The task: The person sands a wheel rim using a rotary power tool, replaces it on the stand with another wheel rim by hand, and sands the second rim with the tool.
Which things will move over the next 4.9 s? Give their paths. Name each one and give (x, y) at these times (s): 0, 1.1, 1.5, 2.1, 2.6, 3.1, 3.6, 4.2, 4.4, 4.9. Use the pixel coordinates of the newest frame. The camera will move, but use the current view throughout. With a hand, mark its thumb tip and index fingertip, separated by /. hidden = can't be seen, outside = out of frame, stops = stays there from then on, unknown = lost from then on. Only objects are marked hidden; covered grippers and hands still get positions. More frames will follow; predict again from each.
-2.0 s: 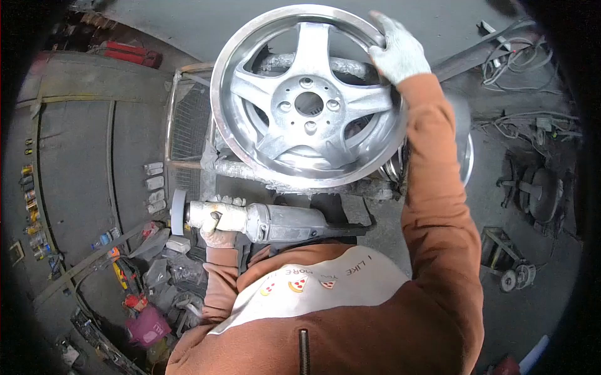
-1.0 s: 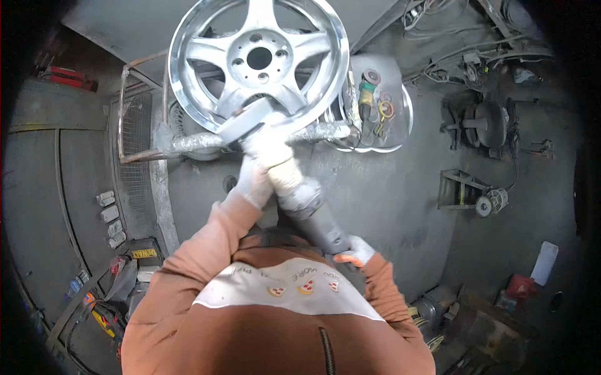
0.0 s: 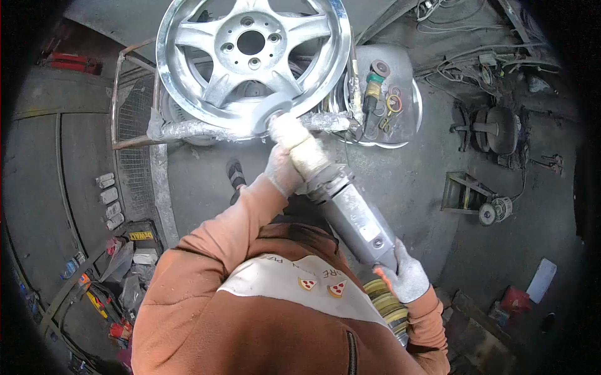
large gray straight grinder with sanding wheel: (331, 186) (303, 190) (359, 173) (343, 178) (313, 183) (361, 174) (306, 181) (342, 177) (289, 186) (310, 188)
left hand: (292, 135)/(307, 134) (274, 138)/(285, 135) (335, 123)/(346, 123) (319, 137)/(325, 135) (290, 147)/(295, 145) (346, 137)/(349, 132) (284, 153)/(285, 148) (316, 140)/(321, 136) (263, 150)/(269, 145) (295, 151)/(297, 147)
right hand: (377, 268)/(397, 239) (347, 284)/(367, 254) (386, 247)/(398, 229) (375, 237)/(381, 218) (355, 232)/(358, 217) (388, 221)/(392, 204) (349, 223)/(351, 206) (373, 231)/(376, 216) (332, 236)/(337, 219) (338, 243)/(344, 228)

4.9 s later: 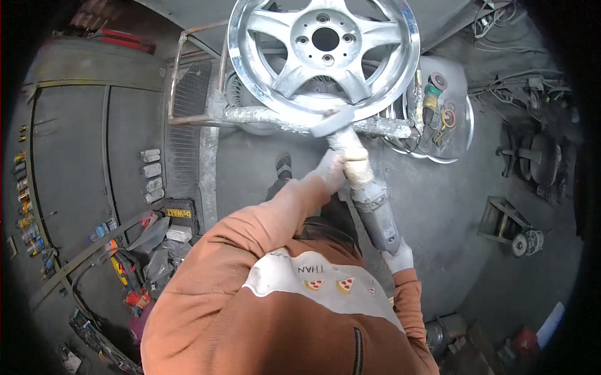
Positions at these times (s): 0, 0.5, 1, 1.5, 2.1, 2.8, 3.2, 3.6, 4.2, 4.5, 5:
large gray straight grinder with sanding wheel: (367, 190) (319, 178) (376, 197) (340, 186) (308, 185) (288, 180) (321, 199) (262, 169) (256, 180) (269, 172) (269, 168)
left hand: (361, 151)/(362, 148) (298, 136)/(307, 132) (370, 153)/(372, 152) (325, 131)/(337, 136) (295, 130)/(307, 131) (273, 134)/(285, 132) (316, 157)/(322, 155) (238, 127)/(252, 120) (207, 162)/(216, 152) (213, 164)/(223, 153) (215, 164)/(224, 153)
right hand: (383, 249)/(391, 234) (347, 235)/(356, 219) (385, 265)/(398, 251) (361, 282)/(377, 265) (323, 280)/(341, 264) (309, 258)/(327, 239) (322, 268)/(338, 253) (302, 234)/(314, 211) (389, 95)/(412, 91) (381, 85)/(400, 68) (388, 4)/outside

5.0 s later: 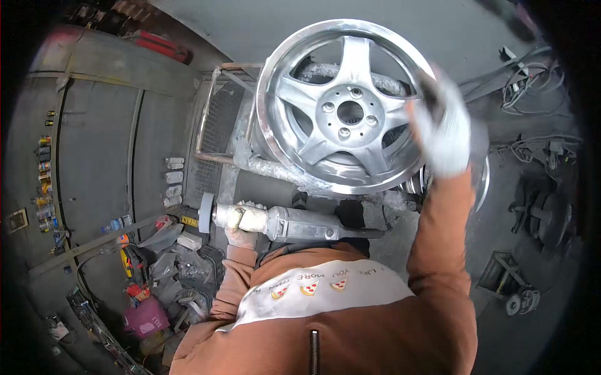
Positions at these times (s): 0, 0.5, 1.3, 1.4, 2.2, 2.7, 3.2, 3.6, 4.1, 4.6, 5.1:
large gray straight grinder with sanding wheel: (281, 224) (282, 226) (394, 259) (397, 258) (387, 260) (347, 253) (386, 263) (356, 260) (354, 258) (396, 261) (352, 253)
left hand: (234, 214)/(243, 203) (249, 201)/(256, 189) (392, 220)/(396, 213) (392, 218)/(397, 213) (386, 221)/(389, 219) (329, 215)/(339, 213) (385, 224)/(388, 222) (353, 220)/(358, 219) (349, 221)/(352, 221) (392, 226)/(396, 222) (343, 222)/(347, 218)
right hand: (414, 104)/(420, 70) (329, 266)/(328, 252) (395, 316)/(403, 306) (396, 317)/(404, 307) (389, 314)/(395, 304) (363, 309)/(370, 298) (382, 318)/(389, 309) (365, 314)/(372, 303) (364, 311)/(371, 303) (401, 310)/(407, 300) (372, 301)/(379, 290)

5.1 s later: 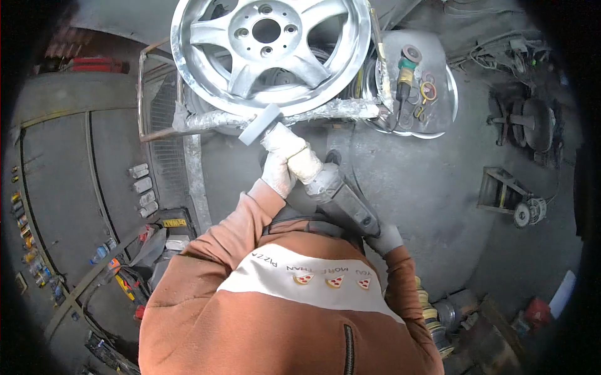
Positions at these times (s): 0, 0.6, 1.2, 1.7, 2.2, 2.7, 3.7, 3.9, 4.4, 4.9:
large gray straight grinder with sanding wheel: (323, 182) (318, 178) (363, 172) (326, 177) (332, 174) (295, 182) (334, 185) (311, 184) (241, 197) (242, 200)
left hand: (297, 145)/(302, 142) (284, 141)/(295, 137) (344, 116)/(353, 119) (301, 121)/(313, 124) (316, 115)/(326, 118) (277, 124)/(291, 126) (314, 143)/(320, 141) (286, 142)/(292, 138) (192, 177)/(203, 163) (187, 201)/(196, 184)
right hand: (368, 234)/(372, 221) (367, 237)/(371, 225) (384, 281)/(401, 264) (355, 290)/(379, 266) (350, 296)/(383, 273) (314, 294)/(343, 272) (358, 254)/(373, 236) (344, 250)/(358, 231) (351, 133)/(354, 120) (353, 23)/(357, 23)

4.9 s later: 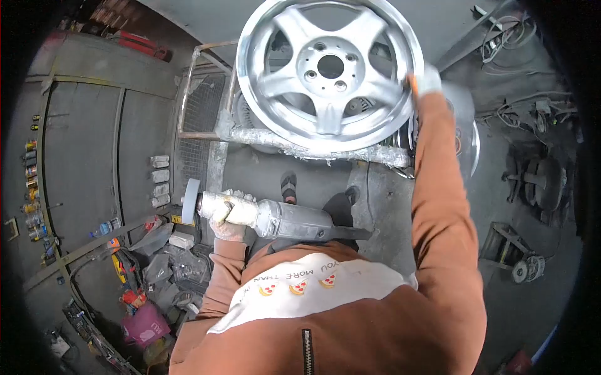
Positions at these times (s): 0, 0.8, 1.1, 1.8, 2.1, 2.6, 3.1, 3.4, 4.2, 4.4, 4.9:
large gray straight grinder with sanding wheel: (272, 219) (339, 204) (394, 211) (360, 220) (405, 215) (373, 221) (364, 221) (372, 219) (354, 222) (358, 221) (413, 204)
left hand: (219, 208)/(230, 194) (331, 171)/(328, 163) (400, 171)/(398, 164) (349, 176)/(349, 174) (405, 171)/(404, 166) (359, 177)/(363, 174) (353, 178)/(353, 175) (351, 170)/(358, 170) (343, 166)/(353, 168) (346, 162)/(357, 166) (398, 141)/(406, 142)
right hand: (405, 74)/(407, 74) (371, 244)/(367, 240) (408, 265)/(405, 261) (385, 275)/(385, 273) (407, 282)/(421, 258) (387, 278)/(400, 256) (385, 278)/(394, 261) (396, 290)/(405, 267) (361, 318)/(396, 291) (362, 319)/(399, 290) (411, 313)/(447, 286)

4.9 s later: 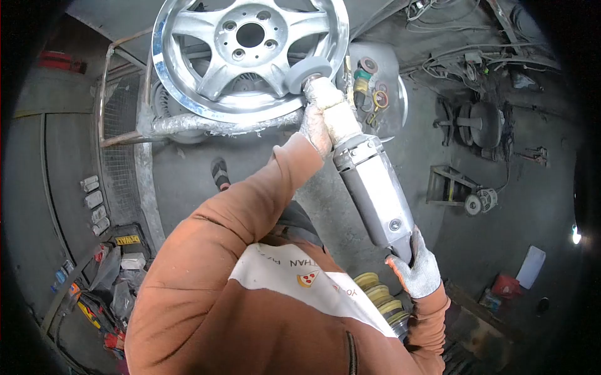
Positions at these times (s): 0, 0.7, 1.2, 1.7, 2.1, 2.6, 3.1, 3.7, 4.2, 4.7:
large gray straight grinder with sanding wheel: (358, 155) (266, 186) (284, 192) (286, 196) (252, 186) (274, 189) (297, 195) (209, 191) (212, 187) (209, 185)
left hand: (330, 97)/(338, 97) (243, 128)/(259, 130) (268, 139)/(275, 139) (277, 152)/(279, 148) (228, 142)/(237, 138) (254, 149)/(259, 144) (287, 155)/(289, 149) (169, 162)/(179, 151) (157, 172)/(167, 159) (154, 184)/(161, 170)
right hand: (389, 261)/(414, 226) (301, 293)/(331, 257) (309, 274)/(330, 245) (305, 259)/(321, 234) (291, 242)/(299, 217) (306, 241)/(313, 219) (317, 247)/(324, 229) (272, 232)/(274, 205) (304, 89)/(316, 81) outside

